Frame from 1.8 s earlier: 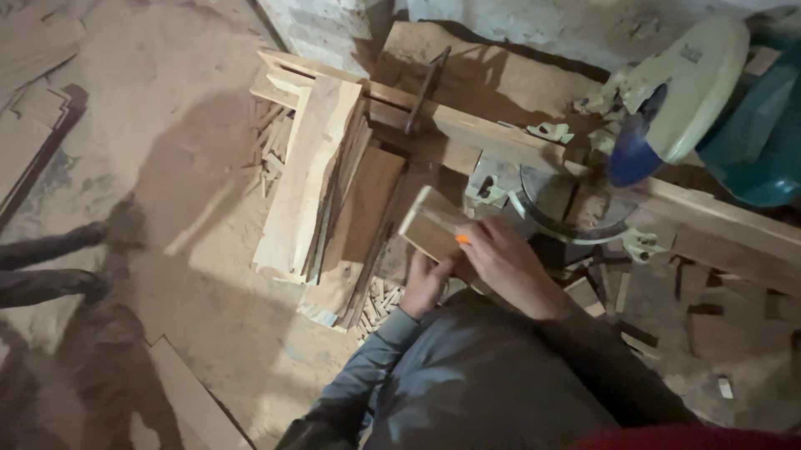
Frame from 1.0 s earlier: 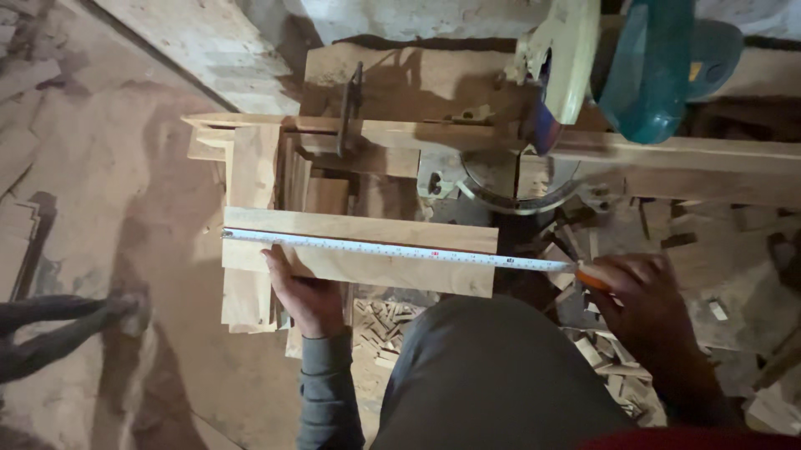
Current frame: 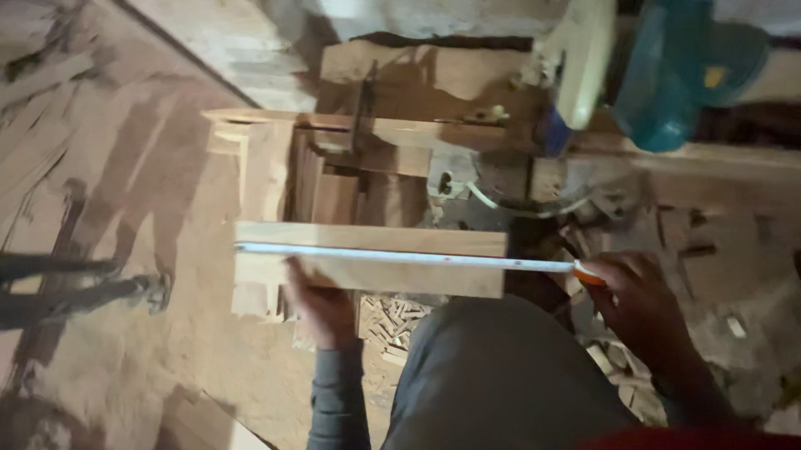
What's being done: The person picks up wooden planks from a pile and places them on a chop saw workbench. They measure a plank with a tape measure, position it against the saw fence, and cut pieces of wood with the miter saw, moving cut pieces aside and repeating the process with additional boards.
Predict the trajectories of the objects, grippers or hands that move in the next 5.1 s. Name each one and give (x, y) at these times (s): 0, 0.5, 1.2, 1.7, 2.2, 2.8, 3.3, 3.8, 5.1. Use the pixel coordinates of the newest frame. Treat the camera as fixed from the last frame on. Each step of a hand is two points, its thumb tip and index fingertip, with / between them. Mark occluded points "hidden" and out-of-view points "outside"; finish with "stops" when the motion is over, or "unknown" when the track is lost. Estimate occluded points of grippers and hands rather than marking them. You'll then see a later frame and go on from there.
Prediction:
orange tape measure: (591, 276) (473, 282) (585, 283) (609, 269) (634, 255) (654, 262) stops
short wooden plank: (370, 260) (414, 298) (309, 264) (344, 241) stops
wooden plank with dark marks: hidden hidden hidden hidden outside outside outside (682, 224) (628, 224)
left hand: (291, 273)/(303, 248) (404, 295)/(413, 285) (306, 304)/(310, 289) (385, 296)/(386, 291) (463, 329)/(460, 328) (501, 298)/(479, 301) (568, 293)/(572, 282) (489, 247)/(487, 239) (499, 230)/(492, 216)
right hand: (584, 286)/(585, 269) (474, 281)/(470, 261) (588, 276)/(588, 264) (546, 220)/(547, 199) (555, 267)/(564, 243) outside outside (614, 248)/(602, 230) (608, 247)/(603, 235)

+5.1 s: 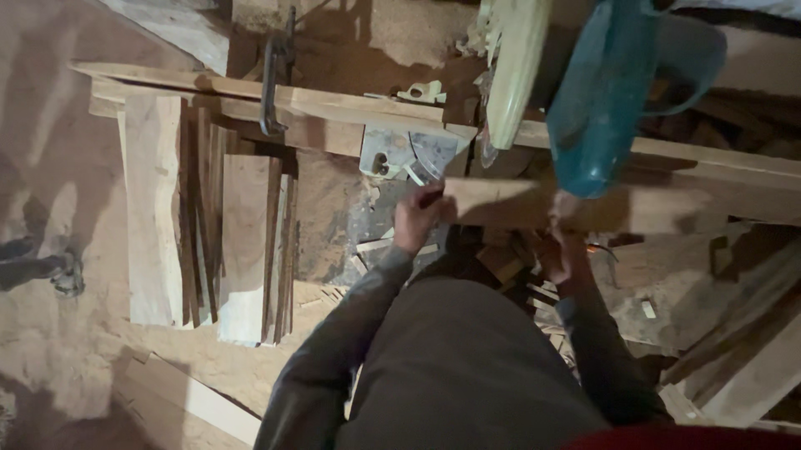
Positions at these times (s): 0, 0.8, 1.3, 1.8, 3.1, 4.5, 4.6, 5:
wooden plank with dark marks: (573, 207) (587, 176) (590, 173) (568, 169) (606, 180) (600, 170) (600, 167) (567, 166)
teal and cream miter saw head: (588, 87) (588, 87) (588, 87) (544, 54) (525, 125) (594, 38) stops
small wood offcut: hidden hidden hidden hidden hidden (450, 150) (444, 151) (425, 163)
left hand: (447, 203)/(441, 187) (458, 181)/(464, 158) (564, 198)/(546, 162) (562, 27)/(574, 13) (514, 201)/(494, 166) (458, 160)/(449, 151) (443, 161)/(437, 153) (458, 176)/(435, 154)
right hand: (554, 221)/(552, 207) (548, 197)/(551, 196) (522, 185)/(524, 160) (516, 184)/(521, 156) (530, 179)/(530, 152) (638, 203)/(667, 171) (644, 193)/(662, 166) (624, 195)/(642, 170)

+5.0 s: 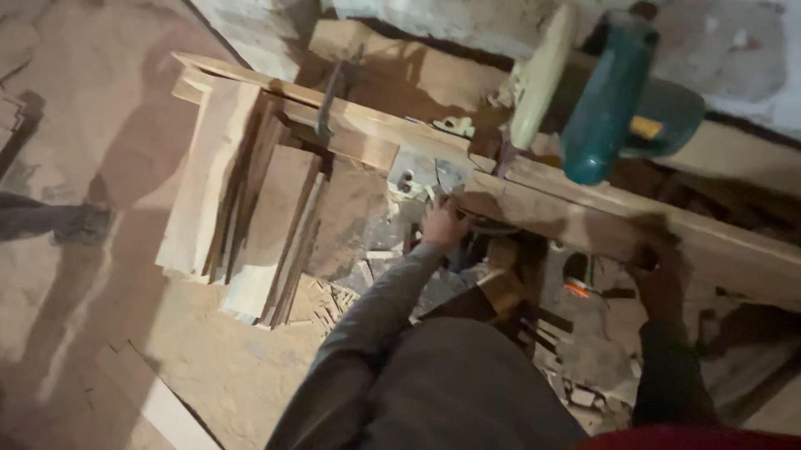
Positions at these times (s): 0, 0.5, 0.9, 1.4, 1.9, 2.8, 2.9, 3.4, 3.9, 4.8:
wooden plank with dark marks: (573, 222) (463, 193) (425, 174) (418, 169) (414, 161) (430, 163) (423, 161) (443, 166) (433, 170) (425, 167)
teal and cream miter saw head: (601, 98) (601, 98) (601, 98) (601, 98) (601, 98) (601, 98) (601, 98) (624, 124) (580, 177) (570, 186)
left hand: (474, 217)/(456, 195) (380, 178)/(374, 179) (373, 165)/(373, 155) (367, 164)/(371, 166) (362, 159)/(372, 167) (422, 192)/(404, 183) (448, 216)/(432, 181) (453, 194)/(464, 172) (452, 206)/(467, 179) (447, 207)/(462, 182)
right hand: (624, 262)/(641, 241) (539, 233)/(552, 218) (511, 222)/(536, 210) (506, 224)/(524, 204) (502, 224)/(517, 206) (551, 226)/(566, 205) (621, 215)/(629, 211) (681, 87)/(675, 82) (625, 222)/(635, 203) (593, 251)/(607, 234)

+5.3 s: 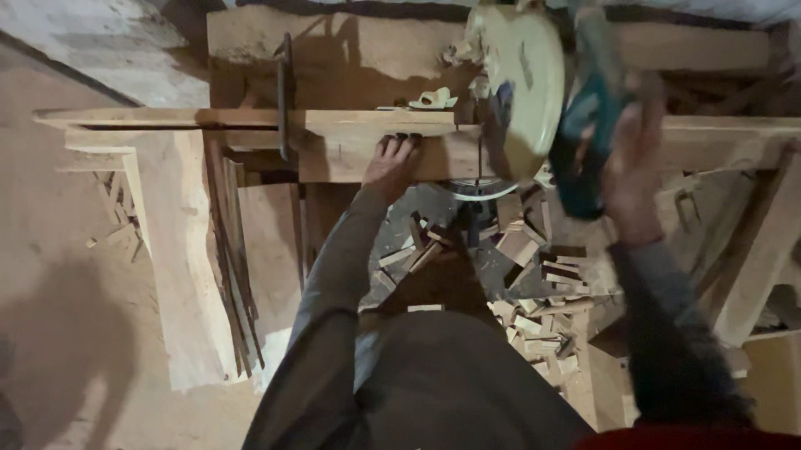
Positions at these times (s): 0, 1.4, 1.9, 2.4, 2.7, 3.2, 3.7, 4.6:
wooden plank with dark marks: (390, 157) (252, 240) (256, 267) stops
wooden plank with oval grain: (761, 256) hidden (771, 238) outside outside (616, 187) (574, 167) (569, 157)
teal and cream miter saw head: (561, 106) (600, 46) stops
left hand: (419, 185)/(420, 146) (283, 219)/(224, 221) (328, 240)/(296, 206) (490, 266)/(494, 232) (574, 276)/(594, 229) (487, 219)/(487, 210) (453, 194)/(436, 166) (438, 191)/(429, 173)
right hand: (635, 115)/(628, 92) (507, 248)/(519, 220) (687, 252)/(755, 256) outside/(755, 230) (766, 211)/(711, 176) (564, 211)/(570, 197) (522, 193)/(525, 176) (521, 200)/(526, 181)

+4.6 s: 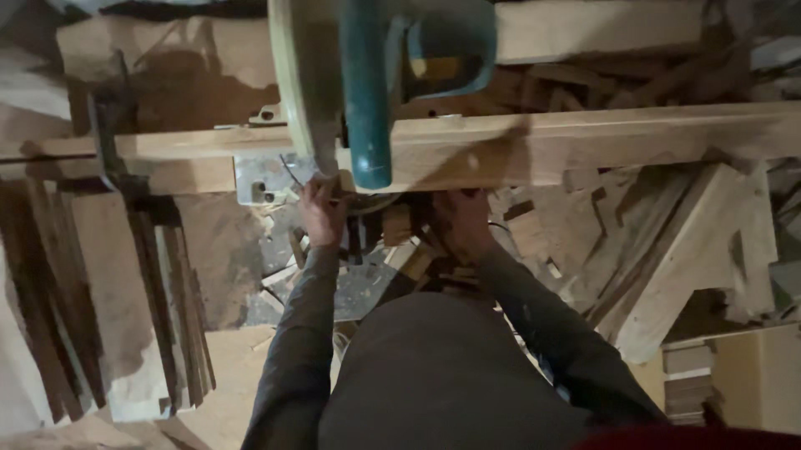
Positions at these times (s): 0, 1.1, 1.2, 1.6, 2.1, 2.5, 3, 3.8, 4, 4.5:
wooden plank with oval grain: (457, 165) (465, 148) (465, 146) (480, 152) (487, 158) (490, 158) (479, 143) (484, 144) (475, 148) (376, 152)
teal and cream miter saw head: (363, 75) (389, 53) (390, 52) (369, 118) (380, 130) (383, 128) (368, 80) (359, 46) stops
small wood offcut: hidden hidden hidden hidden hidden hidden (303, 209) (331, 173) (330, 231) hidden
right hand: (433, 207)/(435, 186) (431, 178)/(418, 156) (432, 175)/(419, 155) (432, 173)/(423, 156) (430, 184)/(425, 170) (431, 179)/(420, 161) (440, 171)/(442, 153) (533, 175)/(550, 139) (527, 176)/(542, 142) (454, 167)/(459, 149)

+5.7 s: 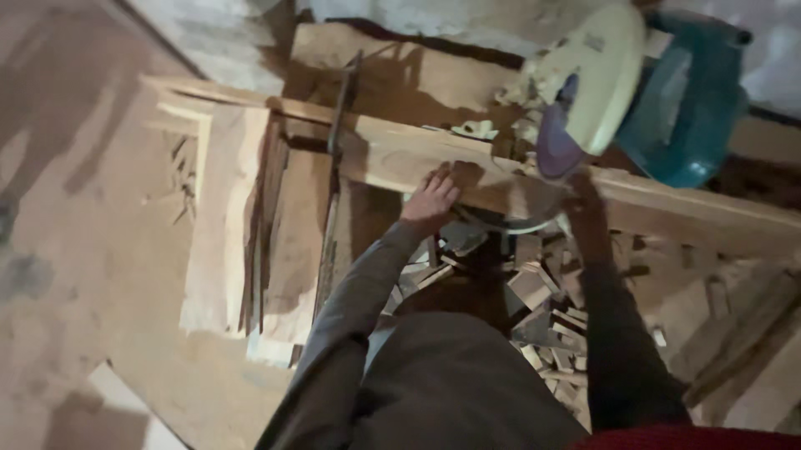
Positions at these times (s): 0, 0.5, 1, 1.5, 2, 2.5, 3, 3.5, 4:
wooden plank with oval grain: (461, 177) (469, 184) (462, 184) (447, 187) (440, 182) (427, 176) (439, 227) (375, 276) (329, 258)
teal and cream miter saw head: (657, 94) (658, 111) (596, 159) (588, 178) (578, 172) (602, 163) (638, 104) stops
wooden end block: hidden hidden hidden hidden hidden hidden (545, 201) (509, 206) (501, 253)
left hand: (453, 212)/(456, 182) (455, 204)/(464, 173) (453, 196)/(465, 177) (445, 200)/(461, 183) (446, 198)/(460, 180) (448, 195)/(459, 176) (463, 247)/(482, 222) (405, 294)/(412, 253) (355, 245)/(341, 206)
right hand: (571, 194)/(576, 180) (746, 64)/(706, 79) (647, 204)/(645, 183) (625, 225)/(626, 205) (603, 235)/(608, 215) (660, 162)/(655, 135) (608, 167)/(623, 159) (493, 221)/(514, 191) (490, 271)/(505, 242)

